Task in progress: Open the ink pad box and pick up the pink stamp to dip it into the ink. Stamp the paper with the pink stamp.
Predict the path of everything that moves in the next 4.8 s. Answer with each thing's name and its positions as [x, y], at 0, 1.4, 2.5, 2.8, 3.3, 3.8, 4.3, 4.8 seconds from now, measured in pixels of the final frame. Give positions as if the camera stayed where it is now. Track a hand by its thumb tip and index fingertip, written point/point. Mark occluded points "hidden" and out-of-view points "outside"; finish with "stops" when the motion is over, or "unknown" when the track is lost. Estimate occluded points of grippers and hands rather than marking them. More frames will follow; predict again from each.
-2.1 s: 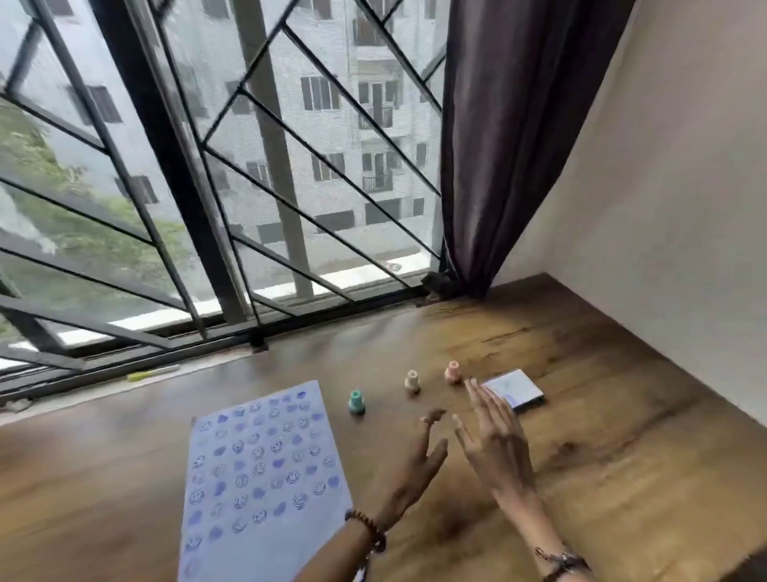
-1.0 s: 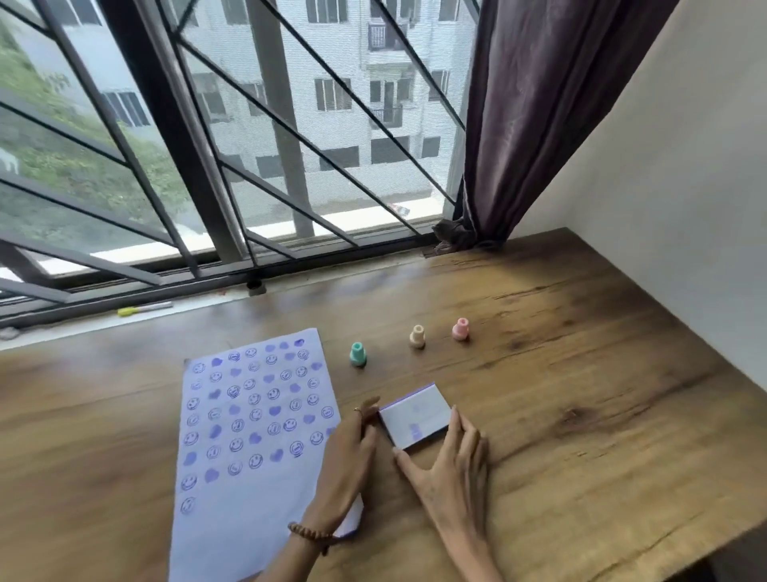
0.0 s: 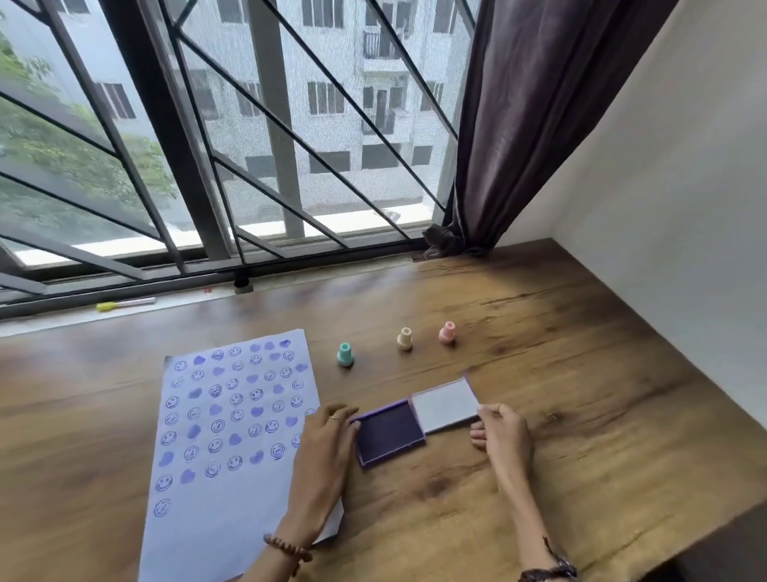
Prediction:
purple ink pad base: [388, 432] [374, 436] [385, 427] [369, 440] [389, 436] stops
pink stamp: [448, 332] [397, 398] [368, 441] [370, 441] [186, 505] [170, 503] [174, 501] [341, 434]
left hand: [356, 420]/[362, 409] [350, 400]/[354, 380] [368, 459]/[357, 406] [361, 467]/[349, 402] [165, 548]/[149, 449] [160, 553]/[159, 458] [159, 556]/[158, 459] [233, 462]/[230, 411]
right hand: [482, 410]/[476, 417] [408, 396]/[397, 397] [371, 452]/[367, 447] [372, 431]/[370, 437] [179, 499]/[186, 498] [167, 490]/[176, 482] [169, 487]/[181, 489] [336, 434]/[333, 427]

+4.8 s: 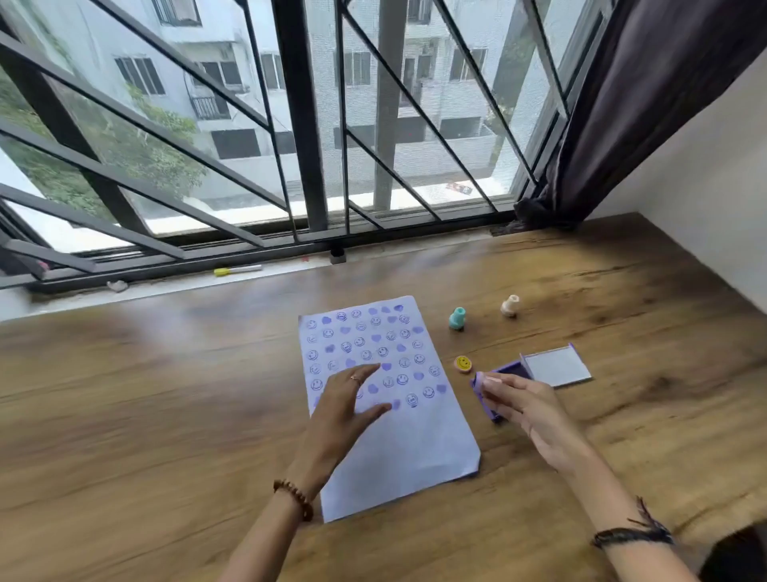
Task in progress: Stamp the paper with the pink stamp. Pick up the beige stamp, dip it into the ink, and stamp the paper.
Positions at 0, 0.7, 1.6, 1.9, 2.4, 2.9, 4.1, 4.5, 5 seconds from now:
pink stamp: [485, 383] [529, 350] [539, 324] [559, 307] stops
beige stamp: [511, 306] [511, 306] [511, 306] [511, 306] [511, 306] [518, 311] [514, 391] [501, 399] [508, 392]
yellow smiley stamp cap: [463, 364] [481, 355] hidden hidden hidden hidden hidden hidden hidden
left hand: [390, 403]/[380, 360] [484, 353]/[486, 350] [528, 329]/[529, 323] [553, 316]/[556, 312] [525, 328]/[528, 335] [509, 317]/[515, 308] [497, 412]/[481, 364] [494, 418]/[481, 368] [464, 416]/[460, 363]
right hand: [482, 382]/[475, 377] [521, 359]/[524, 348] [531, 340]/[528, 326] [552, 318]/[556, 307] [557, 320]/[567, 309] [514, 318]/[515, 302] [513, 393]/[510, 384] [504, 435]/[503, 417] [503, 390]/[497, 383]

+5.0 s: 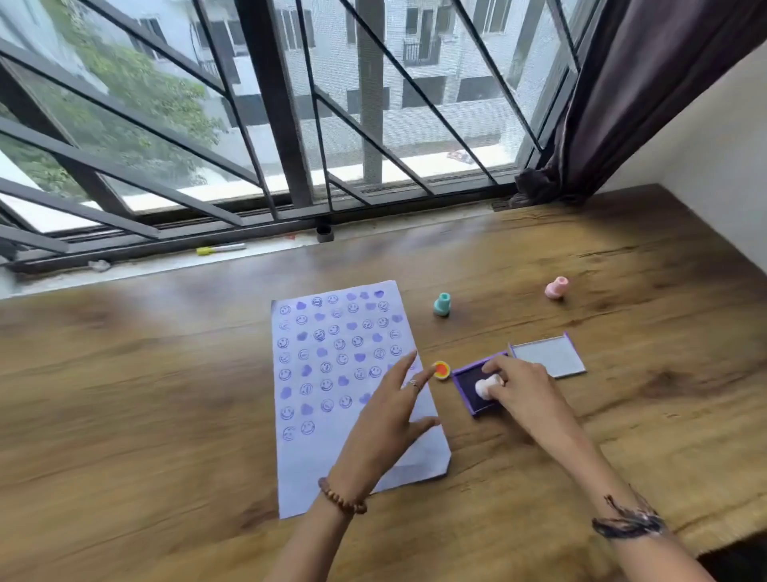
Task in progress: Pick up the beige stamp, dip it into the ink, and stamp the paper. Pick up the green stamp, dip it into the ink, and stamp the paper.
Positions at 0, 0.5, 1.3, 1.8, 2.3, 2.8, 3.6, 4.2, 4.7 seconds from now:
beige stamp: [488, 388] [331, 429] [321, 428] [428, 396] [486, 375] [468, 363] [506, 323] [507, 288] [506, 288]
left hand: [436, 413]/[435, 356] [292, 473]/[283, 397] [291, 473]/[286, 400] [373, 398]/[378, 371] [446, 362]/[449, 354] [443, 355]/[455, 359] [499, 332]/[494, 325] [504, 299]/[505, 288] [437, 311]/[446, 298]
right hand: [482, 385]/[477, 377] [333, 426]/[334, 423] [327, 422]/[334, 438] [419, 396]/[423, 394] [480, 377]/[484, 370] [466, 373]/[471, 358] [499, 341]/[503, 319] [507, 299]/[508, 283] [445, 311]/[444, 291]

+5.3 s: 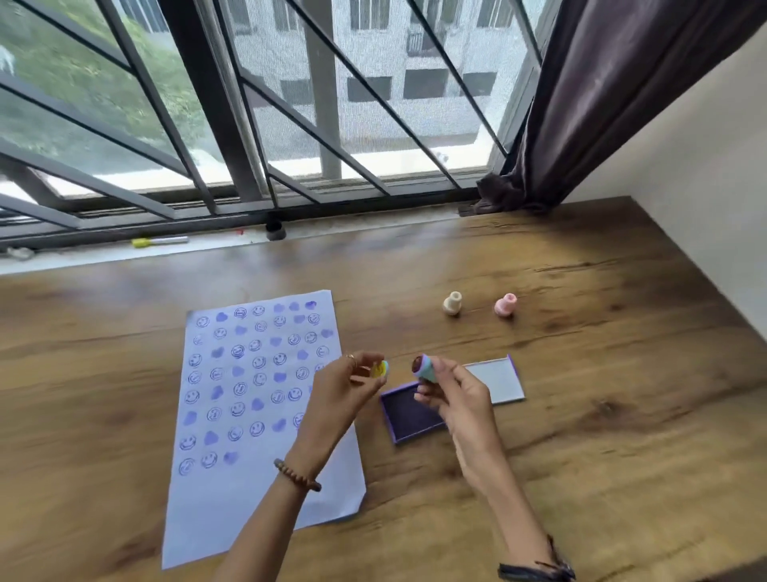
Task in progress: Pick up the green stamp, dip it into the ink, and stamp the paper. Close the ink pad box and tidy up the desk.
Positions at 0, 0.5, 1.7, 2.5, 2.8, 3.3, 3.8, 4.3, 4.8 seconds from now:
green stamp: [424, 368] [413, 419] [254, 455] [295, 420] [373, 413] [406, 377] [385, 361] [389, 349] [376, 313]
green and yellow stamp cap: [379, 368] [364, 386] [364, 386] [364, 386] [364, 386] [376, 370] [370, 362] hidden hidden
left hand: [384, 377]/[388, 359] [402, 442]/[390, 377] [195, 500]/[194, 405] [202, 483]/[205, 400] [317, 414]/[333, 383] [373, 376]/[383, 370] [371, 369]/[379, 353] [385, 360]/[387, 346] [376, 327]/[367, 311]
right hand: [432, 360]/[419, 364] [413, 418]/[408, 401] [250, 451]/[256, 435] [299, 419]/[298, 415] [385, 411]/[377, 413] [400, 387]/[401, 368] [384, 361]/[382, 353] [382, 341]/[384, 344] [377, 314]/[381, 307]

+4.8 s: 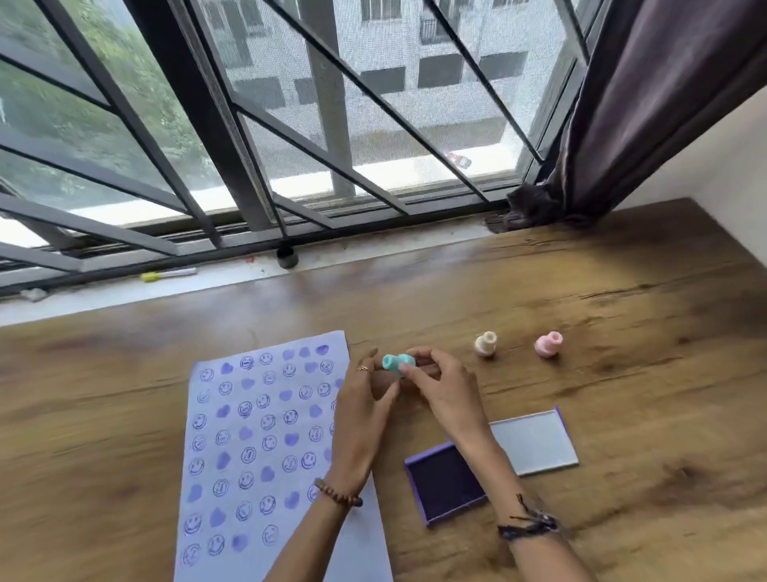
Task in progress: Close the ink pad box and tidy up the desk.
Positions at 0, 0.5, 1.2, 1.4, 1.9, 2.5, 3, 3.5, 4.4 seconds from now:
purple ink pad base: [446, 481] [446, 481] [474, 472] [475, 477] [420, 507] [416, 506] [436, 489] [434, 483] [579, 407]
white ink pad lid: [533, 443] [533, 443] [524, 443] [529, 447] [453, 484] [447, 485] [450, 512] [439, 490] [581, 409]
left hand: [398, 377]/[387, 357] [409, 379]/[397, 354] [501, 487]/[480, 416] [500, 493]/[479, 420] [400, 506]/[397, 449] [396, 485]/[400, 467] [396, 485]/[399, 472] [389, 485]/[397, 476] [560, 453]/[562, 426]
right hand: [399, 364]/[403, 354] [414, 366]/[411, 347] [542, 471]/[571, 457] [564, 465]/[578, 462] [442, 541]/[437, 533] [421, 509]/[462, 456] [422, 542]/[470, 494] [412, 505]/[460, 455] [579, 420]/[603, 399]

